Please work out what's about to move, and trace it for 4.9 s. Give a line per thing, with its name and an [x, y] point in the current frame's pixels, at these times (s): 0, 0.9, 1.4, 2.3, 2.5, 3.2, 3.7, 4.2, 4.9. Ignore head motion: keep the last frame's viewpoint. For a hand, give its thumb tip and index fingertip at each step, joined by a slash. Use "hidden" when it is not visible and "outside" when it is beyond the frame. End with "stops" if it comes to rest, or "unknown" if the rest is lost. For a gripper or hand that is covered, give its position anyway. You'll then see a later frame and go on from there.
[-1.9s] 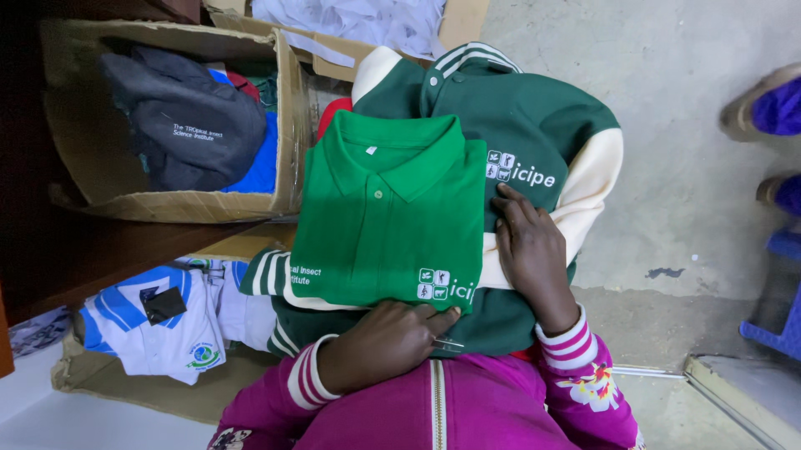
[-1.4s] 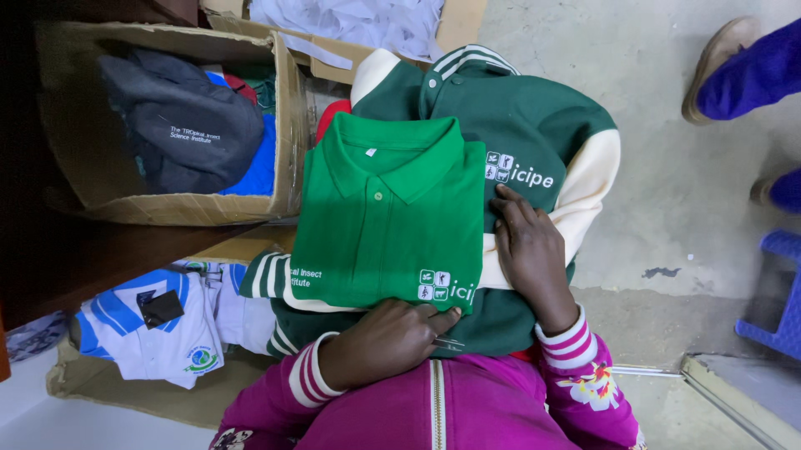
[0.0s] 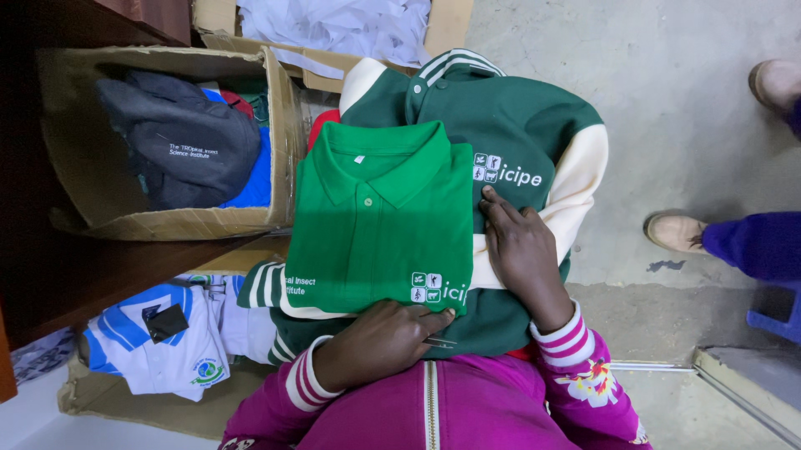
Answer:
folded bright green polo shirt: [379, 224] [379, 224] [379, 224] [347, 263] [274, 220] outside outside stops
dark green varsity jacket with cream sleeves: [493, 188] [493, 188] [493, 188] [493, 188] [493, 188] [393, 233] [440, 221] [436, 218] [407, 228]
small metal thread snips: [439, 344] [437, 337] [372, 308] [233, 246] hidden hidden hidden hidden hidden
left hand: [440, 350]/[455, 322] [438, 342]/[456, 318] [360, 261]/[372, 252] [270, 264]/[295, 218] [185, 246]/[180, 176] outside [475, 288]/[467, 277] [482, 313]/[521, 316] [484, 254]/[509, 209]
right hand: [492, 228]/[482, 213] [502, 220]/[510, 199] [481, 211]/[479, 198] [422, 238]/[415, 209] [370, 186]/[359, 135] [374, 202]/[364, 183] [504, 176]/[518, 150] [504, 171]/[484, 165] [532, 155]/[494, 157]

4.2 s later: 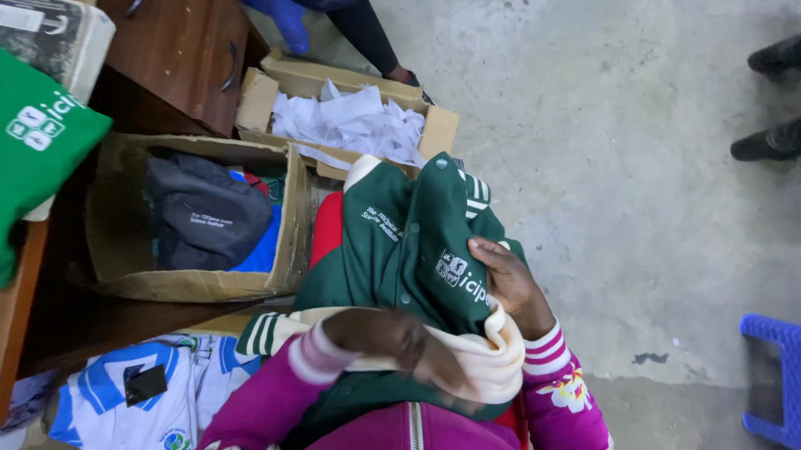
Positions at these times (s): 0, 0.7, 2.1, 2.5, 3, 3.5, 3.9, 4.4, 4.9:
dark green varsity jacket with cream sleeves: [413, 288] [388, 295] [407, 290] [409, 298] [413, 328] [402, 293] [403, 313] [398, 256] [411, 270]
left hand: [437, 353]/[469, 360] [452, 320]/[471, 281] [388, 220]/[395, 204] [402, 274]/[407, 252] [370, 317]/[348, 319] [378, 349]/[366, 359] [331, 322]/[333, 319] [392, 220]/[411, 197] [462, 371]/[472, 360]
right hand: [468, 252]/[454, 248] [490, 241]/[461, 241] [455, 218]/[471, 231] [405, 329]/[405, 331] [505, 259]/[492, 249] [498, 288]/[485, 272] [521, 324]/[531, 326] [488, 163]/[483, 132] [503, 235]/[523, 226]

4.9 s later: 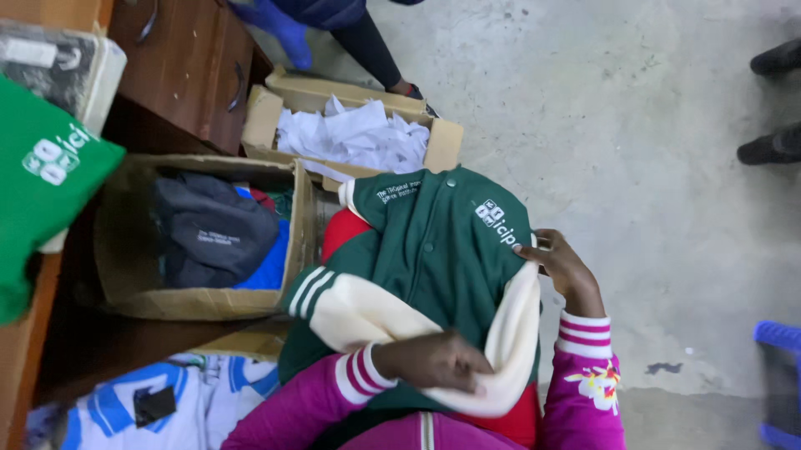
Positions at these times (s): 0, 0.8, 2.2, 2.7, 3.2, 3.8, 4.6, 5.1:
folded bright green polo shirt: [40, 175] [40, 175] [40, 175] [40, 175] outside [369, 298] [393, 308] [399, 354]
dark green varsity jacket with cream sleeves: [425, 288] [451, 299] [383, 289] [385, 297] [397, 288] [454, 249] [421, 278] [421, 278]
left hand: [481, 394]/[491, 382] [324, 269]/[339, 242] [392, 310]/[392, 298] [159, 299]/[125, 296] outside [435, 331]/[434, 314] [331, 274]/[348, 235] [348, 329]/[312, 289]
right hand: [518, 251]/[537, 241] [680, 232]/[661, 188] [459, 298]/[464, 305] [459, 289]/[466, 269] [448, 280]/[456, 264] [476, 322]/[484, 304] [469, 344]/[464, 328] [453, 296]/[470, 278]

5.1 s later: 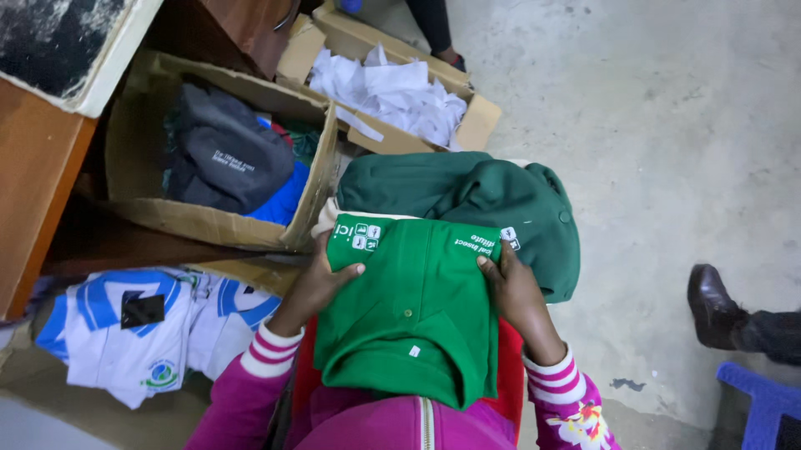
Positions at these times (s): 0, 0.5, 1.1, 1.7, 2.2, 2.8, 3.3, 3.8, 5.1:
folded bright green polo shirt: [408, 306] [408, 294] [411, 286] [414, 316] [405, 318] [387, 309] [391, 322] [391, 322] [402, 305]
dark green varsity jacket with cream sleeves: [482, 206] [464, 186] [481, 181] [465, 199] [468, 215] [462, 216] [458, 221] [460, 220] [470, 216]
left hand: [366, 270]/[337, 225] [496, 310]/[514, 278] [444, 220]/[433, 191] [458, 284]/[459, 267] [440, 257]/[437, 256] [367, 227]/[348, 211] [449, 228]/[467, 212] [420, 286]/[435, 269] [362, 238]/[366, 222]
right hand: [476, 260]/[493, 248] [495, 177]/[502, 165] [543, 202]/[566, 198] [540, 238]/[516, 258] [497, 282]/[502, 307] [461, 272]/[468, 266] [436, 298]/[430, 285] [466, 269]/[449, 263] [449, 278]/[457, 257]

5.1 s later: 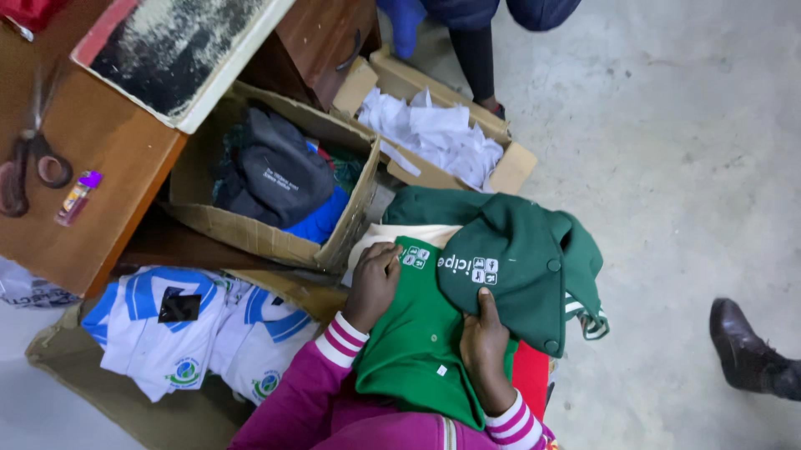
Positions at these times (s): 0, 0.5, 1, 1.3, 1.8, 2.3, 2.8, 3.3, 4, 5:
left hand: [397, 266]/[402, 251] [399, 260]/[404, 253] [439, 282]/[452, 258] [475, 290]/[487, 273] [410, 281]/[416, 264] [413, 273]/[411, 269] [467, 301]/[483, 275] [470, 281]/[488, 262] [464, 295]/[483, 277] [382, 255]/[384, 242]
right hand: [474, 315]/[484, 295] [487, 284]/[493, 278] [482, 298]/[490, 285] [474, 314]/[481, 292] [480, 298]/[489, 284] [478, 303]/[486, 287] [485, 295]/[473, 295] [473, 314]/[482, 290] [472, 315]/[484, 291] [476, 311]/[488, 287]

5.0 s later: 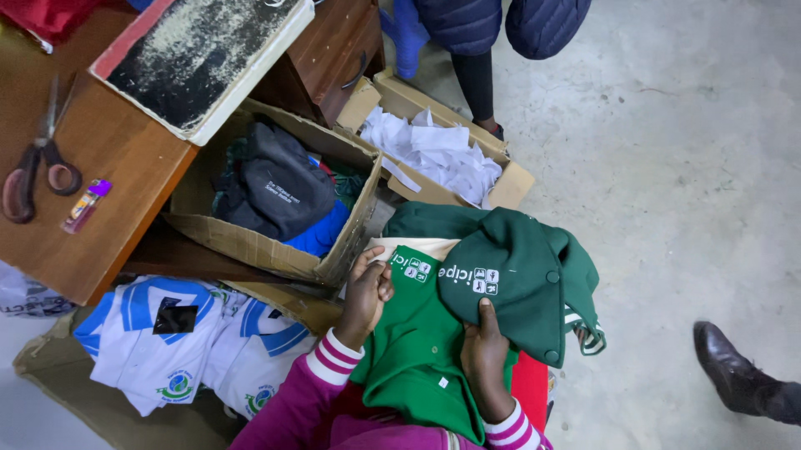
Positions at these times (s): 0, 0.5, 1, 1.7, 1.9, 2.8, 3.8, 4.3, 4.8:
folded bright green polo shirt: [425, 344] [427, 340] [426, 342] [440, 343] [443, 347] [283, 261] [179, 59] stops
dark green varsity jacket with cream sleeves: [498, 269] [500, 267] [502, 268] [510, 266] [513, 265] [500, 283] [491, 276] [493, 288] [488, 298]
left hand: [383, 270]/[385, 257] [378, 269]/[380, 258] [395, 273]/[397, 259] [407, 300]/[411, 277] [405, 321]/[412, 275] [230, 283]/[233, 212] [401, 244]/[419, 225] [467, 371]/[466, 372] [485, 274]/[492, 239]
right hand: [474, 327]/[487, 303] [481, 313]/[488, 302] [495, 311]/[509, 295] [540, 316]/[539, 298] [540, 315]/[543, 297] [543, 316]/[548, 293] [524, 330]/[529, 318] [543, 351]/[535, 328] [514, 379]/[508, 368]

